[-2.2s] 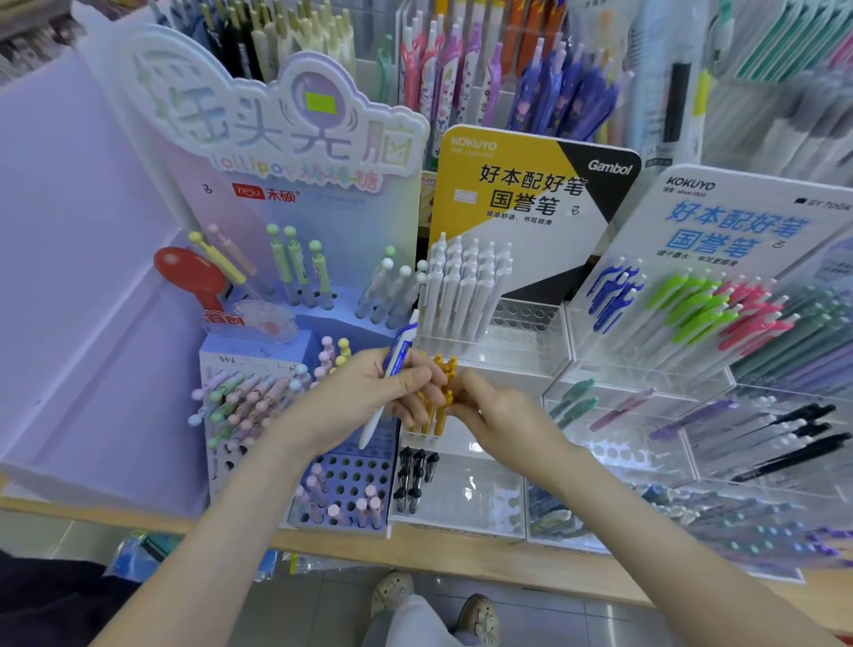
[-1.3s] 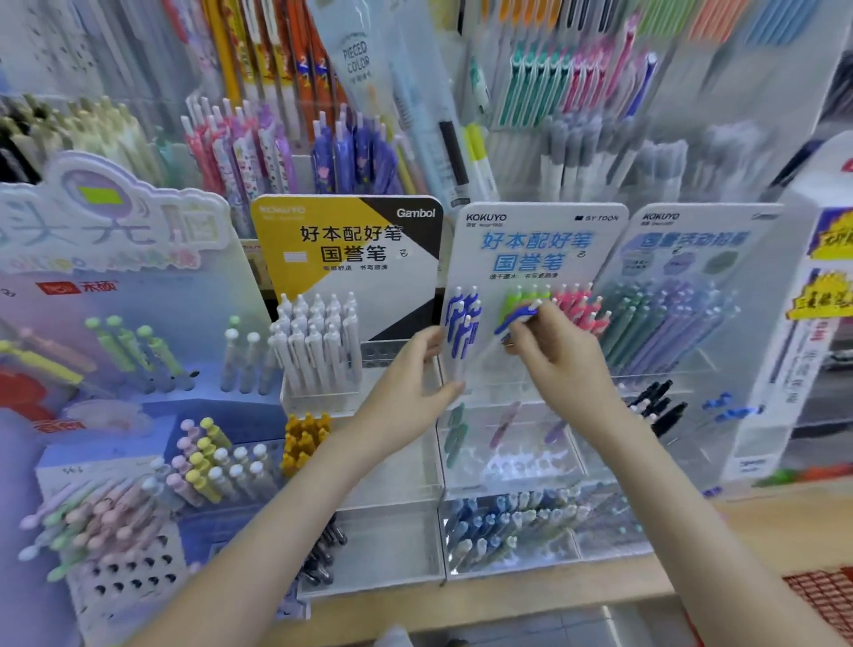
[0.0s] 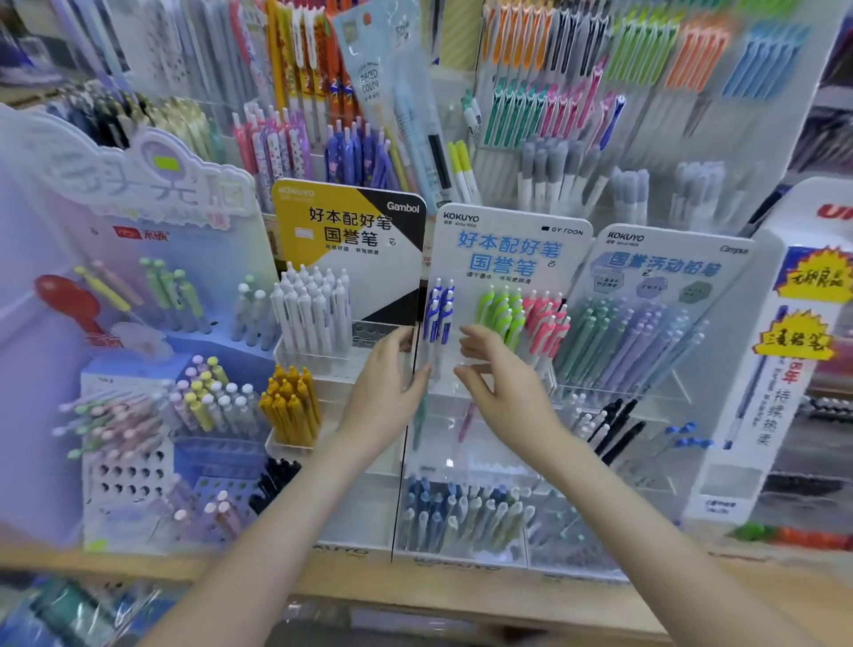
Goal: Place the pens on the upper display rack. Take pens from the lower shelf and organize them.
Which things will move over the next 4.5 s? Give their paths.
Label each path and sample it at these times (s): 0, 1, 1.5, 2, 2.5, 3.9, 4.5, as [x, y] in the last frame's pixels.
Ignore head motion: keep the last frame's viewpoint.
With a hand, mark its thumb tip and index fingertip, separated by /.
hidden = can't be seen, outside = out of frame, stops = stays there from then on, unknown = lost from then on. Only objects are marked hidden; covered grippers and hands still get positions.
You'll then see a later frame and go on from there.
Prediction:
white pen with blue clip: hidden hidden hidden [636, 568] [595, 582] [570, 604] [582, 606]
teal pen: hidden hidden hidden [611, 552] [611, 552] [586, 568] [600, 607]
teal pen: hidden hidden hidden [619, 559] [619, 559] [570, 555] [576, 587]
left hand: [429, 363]/[412, 324] outside [617, 634]/[610, 602] [617, 604]/[606, 574] [602, 570]/[606, 569] [581, 594]/[577, 584] [600, 594]/[595, 581]
right hand: [457, 364]/[457, 324] outside [634, 632]/[631, 593] [633, 610]/[624, 591] [613, 609]/[612, 604] [591, 576]/[590, 558] [600, 605]/[592, 591]

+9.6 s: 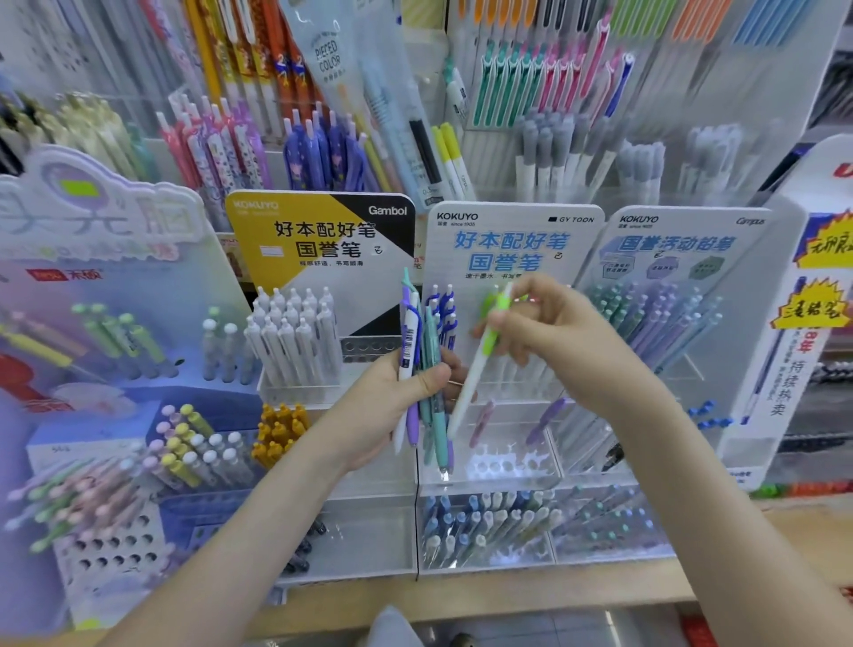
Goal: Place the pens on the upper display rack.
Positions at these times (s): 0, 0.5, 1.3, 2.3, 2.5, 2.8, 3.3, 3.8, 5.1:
white pen with blue clip: [407, 365] [381, 379] [438, 380] [326, 432] [335, 438] [350, 442] [364, 441] [403, 420] [465, 442]
white pen with lime green clip: [480, 360] [501, 332] [508, 335] hidden hidden hidden hidden hidden hidden
teal pen: [436, 387] [417, 398] [467, 407] [463, 412] [444, 429] [435, 445] [428, 431] hidden hidden
teal pen: [418, 347] [396, 363] [450, 368] [347, 412] [354, 419] [370, 423] [384, 428] [420, 410] [486, 429]
purple pen: hidden [406, 425] [452, 426] [356, 454] [365, 459] [379, 465] [390, 473] [511, 407] [564, 423]
purple pen: [413, 380] [384, 389] [443, 387] [333, 437] [342, 442] [357, 445] [371, 449] [405, 430] [471, 450]
left hand: [447, 370]/[460, 363] [427, 387]/[432, 385] [481, 400]/[481, 399] [371, 425]/[389, 431] [378, 432]/[396, 432] [396, 439]/[409, 437] [408, 448]/[420, 447] [443, 436]/[457, 434] [513, 463]/[525, 460]
right hand: [487, 316]/[497, 311] [496, 315]/[501, 310] [505, 334]/[501, 302] [479, 377]/[469, 380] [464, 399]/[454, 399] [444, 430]/[442, 414] [427, 445]/[434, 422] [551, 377]/[539, 378] [583, 397]/[576, 393]

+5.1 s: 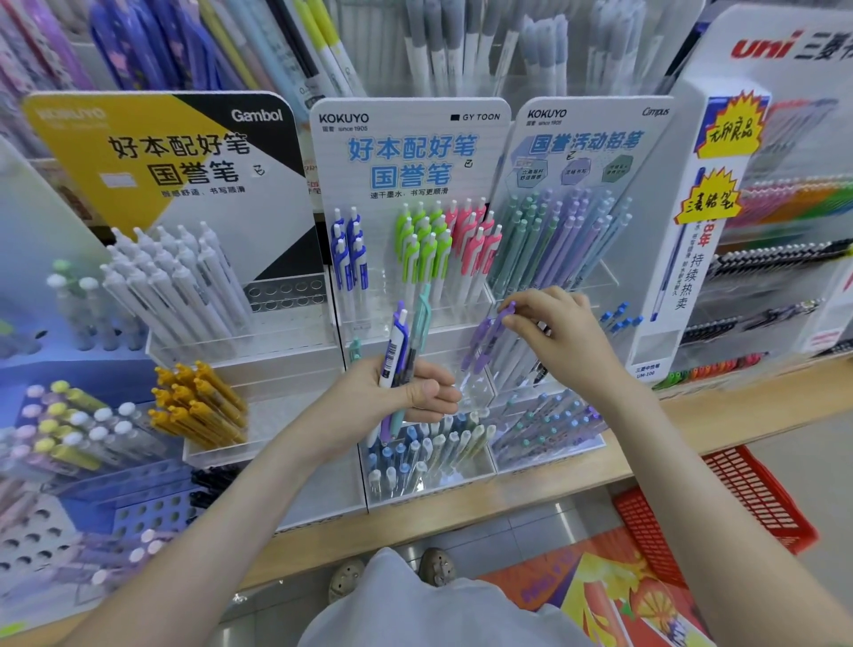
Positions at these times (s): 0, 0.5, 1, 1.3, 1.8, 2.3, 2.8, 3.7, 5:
white pen with blue clip: [389, 374] [399, 371] [397, 382] [368, 384] [244, 382] [255, 383] [267, 389] [301, 350] [406, 382]
teal pen: [409, 358] [420, 356] [423, 361] [412, 351] [389, 345] [377, 358] [368, 360] hidden hidden
purple pen: [396, 380] [406, 378] [407, 382] [379, 384] [259, 380] [271, 379] [282, 385] [474, 344] [481, 352]
left hand: [438, 386]/[452, 382] [444, 375]/[461, 375] [446, 386]/[462, 383] [417, 390]/[437, 382] [293, 368]/[320, 359] [307, 374]/[332, 362] [321, 385]/[348, 378] [350, 344]/[374, 342] [449, 382]/[470, 380]
right hand: [506, 313]/[500, 311] [496, 331]/[496, 324] [470, 336]/[473, 312] [422, 340]/[415, 328] [389, 340]/[396, 336] [382, 346]/[389, 343] [384, 347]/[380, 343] [483, 333]/[478, 332] [476, 378]/[482, 360]

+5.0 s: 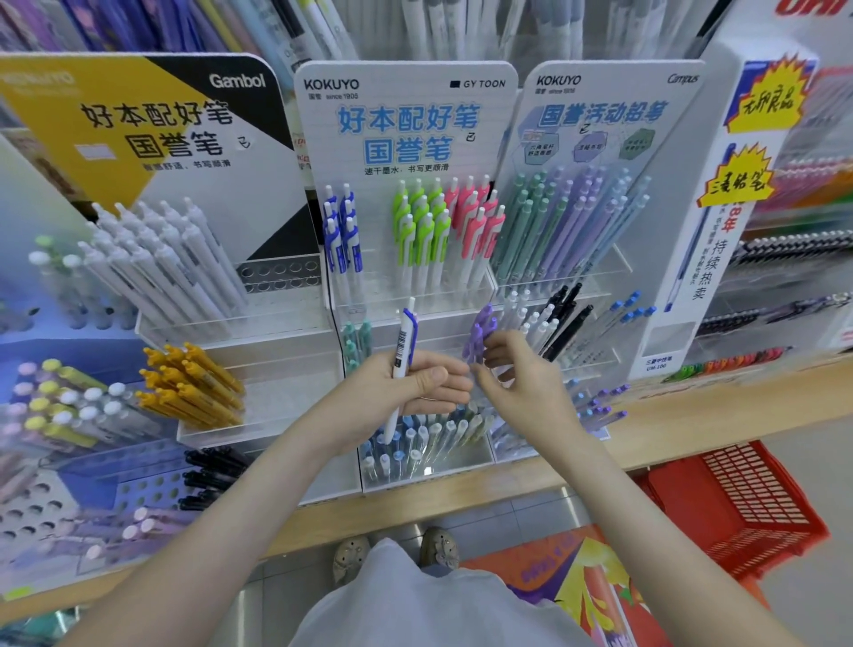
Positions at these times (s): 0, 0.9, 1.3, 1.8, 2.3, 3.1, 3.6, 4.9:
white pen with blue clip: [399, 371] [406, 378] [386, 342] [400, 161] [368, 207] [359, 224] [363, 235] hidden
purple pen: [481, 340] [485, 353] [482, 356] [478, 359] [478, 359] [478, 359] hidden hidden
left hand: [444, 372]/[466, 370] [447, 381]/[465, 380] [439, 368]/[460, 353] [336, 252]/[330, 185] [350, 251]/[344, 197] [353, 253]/[347, 197] [355, 255]/[341, 196] [659, 571]/[645, 533]
right hand: [475, 367]/[482, 348] [486, 359]/[492, 360] [390, 336]/[373, 320] [390, 167]/[403, 132] [359, 219]/[371, 193] [374, 208]/[382, 189] [377, 218]/[382, 191] [696, 575]/[671, 546]

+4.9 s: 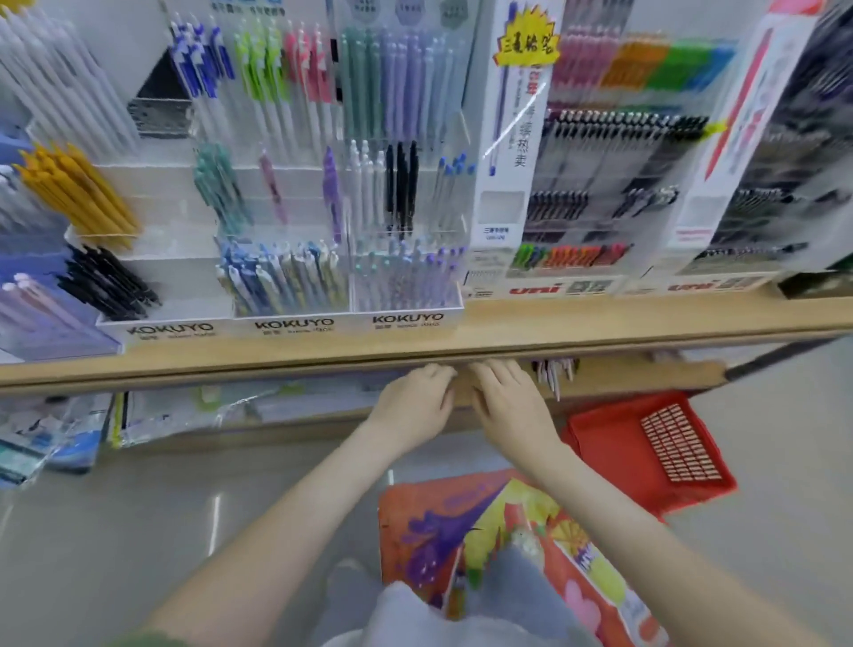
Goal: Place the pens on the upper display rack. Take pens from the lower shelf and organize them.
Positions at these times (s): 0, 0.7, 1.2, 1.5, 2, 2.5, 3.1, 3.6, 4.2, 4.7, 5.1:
white pen with blue clip: hidden [493, 349] [472, 342] [476, 366] [466, 359] [456, 370] stops
white pen with blue clip: hidden [501, 351] [479, 343] [482, 370] [474, 363] [465, 371] [459, 370] [462, 369] stops
white pen with blue clip: hidden hidden [502, 330] [502, 330] [502, 330] hidden hidden [450, 345] [457, 359] hidden hidden
yellow-orange pen: hidden hidden [509, 332] [509, 332] [509, 332] [488, 344] [462, 359] [458, 361] [465, 372] [462, 375] [469, 371]
purple pen: hidden hidden hidden [514, 341] [514, 341] [484, 348] [448, 356] [454, 358] [440, 361] hidden hidden
white pen with pink clip: hidden hidden hidden hidden hidden hidden hidden [481, 371] [470, 367] stops
purple pen: hidden hidden [496, 326] [496, 326] [496, 326] [480, 326] [493, 335] [493, 335] [493, 335] [492, 325] [471, 359]
left hand: [450, 382]/[454, 362] [492, 394]/[487, 375] [481, 372]/[467, 353] [477, 366]/[481, 361] [473, 357]/[477, 356] [464, 365]/[466, 360] [458, 364]/[458, 356] [464, 354]/[465, 354] [464, 362]/[463, 359] [465, 363]/[465, 359] [470, 359]/[469, 354]
right hand: [480, 386]/[473, 372] [515, 387]/[511, 371] [486, 351]/[476, 336] [479, 372]/[477, 363] [480, 370]/[473, 360] [490, 336]/[480, 317] [470, 363]/[459, 354] [477, 374]/[463, 363] [474, 365]/[474, 368] [486, 336]/[480, 328] [488, 367]/[483, 362]

